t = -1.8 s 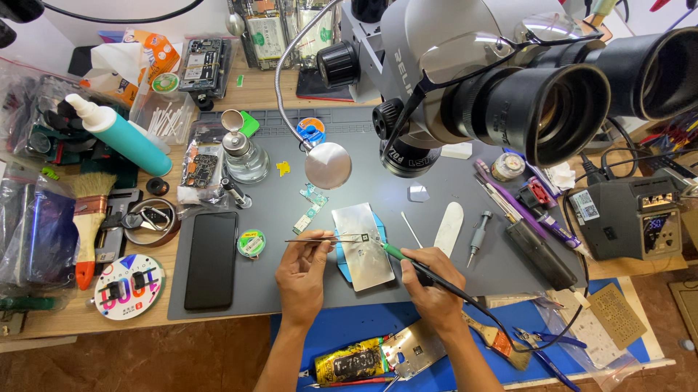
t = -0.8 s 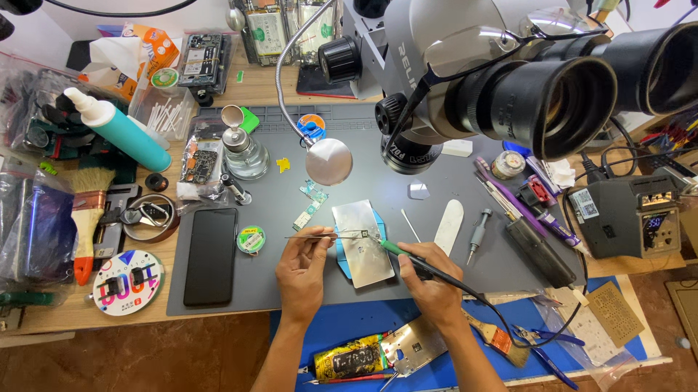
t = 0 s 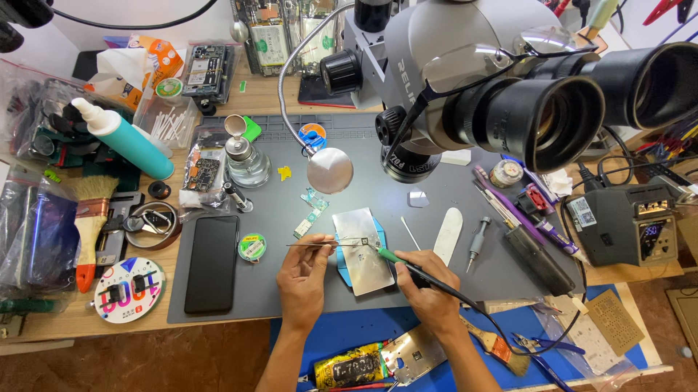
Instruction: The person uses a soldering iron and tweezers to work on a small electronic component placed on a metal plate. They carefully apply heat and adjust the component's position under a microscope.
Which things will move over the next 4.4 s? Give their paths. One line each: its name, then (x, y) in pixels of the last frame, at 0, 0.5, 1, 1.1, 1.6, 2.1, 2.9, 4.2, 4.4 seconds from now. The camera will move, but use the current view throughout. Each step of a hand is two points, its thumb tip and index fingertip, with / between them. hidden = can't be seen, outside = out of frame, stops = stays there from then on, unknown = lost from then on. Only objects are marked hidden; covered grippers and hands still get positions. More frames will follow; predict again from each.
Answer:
soldering iron with green and black handle: (412, 269) (410, 270) (416, 267) (419, 267) (521, 296) outside outside outside outside
metal tweezers: (325, 244) (326, 243) (323, 242) (322, 242) (341, 251) (433, 272) (428, 269) (336, 263) (332, 280)
left hand: (327, 251)/(325, 237) (327, 250)/(325, 237) (325, 250)/(323, 236) (323, 249)/(321, 234) (328, 254)/(322, 241) (423, 270)/(416, 258) (421, 268)/(412, 256) (323, 262)/(313, 252) (334, 274)/(325, 264)
right hand: (399, 264)/(397, 255) (397, 265)/(393, 255) (404, 263)/(401, 253) (407, 262)/(403, 252) (504, 288)/(497, 278) outside outside outside outside

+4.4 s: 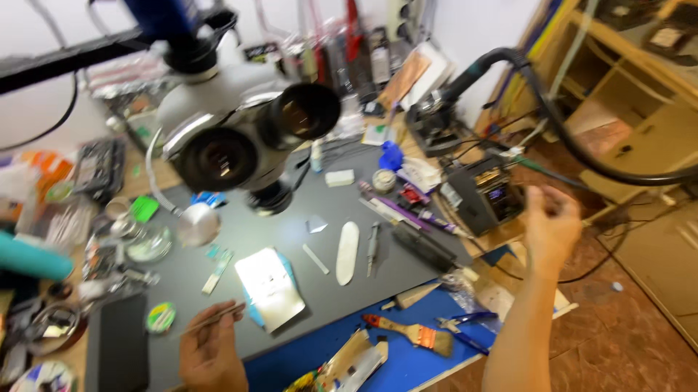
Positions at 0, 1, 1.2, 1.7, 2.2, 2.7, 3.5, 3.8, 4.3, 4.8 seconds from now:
metal tweezers: (216, 318) (332, 237) (334, 232) (328, 237) (328, 237) (328, 237) (328, 237) (328, 237) (328, 237) (340, 231)
white cotton swab: (315, 258) (315, 258) (315, 258) (313, 253) (376, 192) (280, 258) (148, 213) (152, 212) hidden hidden
left hand: (228, 313)/(218, 305) (217, 304)/(210, 284) (218, 306)/(212, 287) (218, 307)/(211, 289) (218, 307)/(213, 288) (210, 307)/(208, 291) (195, 312)/(197, 300) (192, 313)/(196, 300) (209, 311)/(210, 298) (213, 307)/(214, 293)
right hand: (534, 188)/(543, 188) (343, 256)/(344, 255) (342, 245)/(349, 242) (321, 255)/(324, 262) (375, 208)/(365, 197) (283, 264)/(273, 257) (143, 220)/(147, 216) (143, 218)/(152, 216) (241, 265)/(242, 262) (350, 244)/(348, 233)

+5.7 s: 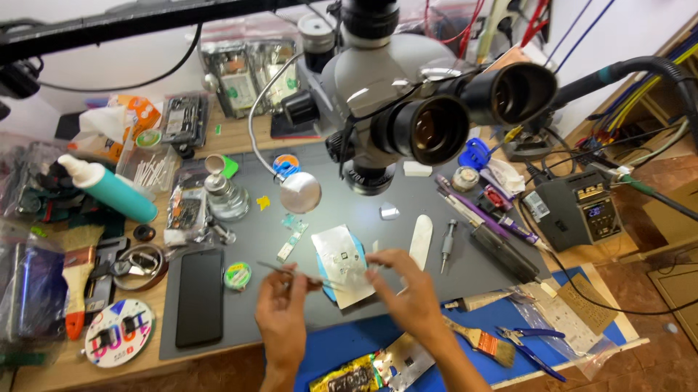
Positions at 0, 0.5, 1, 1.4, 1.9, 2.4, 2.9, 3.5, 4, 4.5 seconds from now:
metal tweezers: (297, 274) (284, 256) (293, 257) (295, 257) (295, 258) (296, 257) (296, 256) (297, 257) (295, 260) (301, 260)
white cotton swab: (375, 250) (389, 248) (385, 248) (384, 250) (376, 249) (354, 256) stops
left hand: (301, 278)/(297, 267) (287, 259)/(274, 253) (294, 259)/(282, 253) (297, 259)/(285, 255) (299, 258)/(285, 252) (298, 257)/(286, 251) (298, 257)/(286, 250) (297, 258)/(284, 252) (294, 262)/(281, 255) (302, 264)/(285, 257)
right hand: (370, 272)/(366, 260) (384, 266)/(378, 252) (381, 266)/(376, 252) (383, 266)/(376, 254) (378, 257)/(370, 252) (357, 258)/(356, 257) (352, 257)/(354, 257) (349, 257)/(350, 258) (350, 259)/(350, 259) (356, 260)/(357, 258)

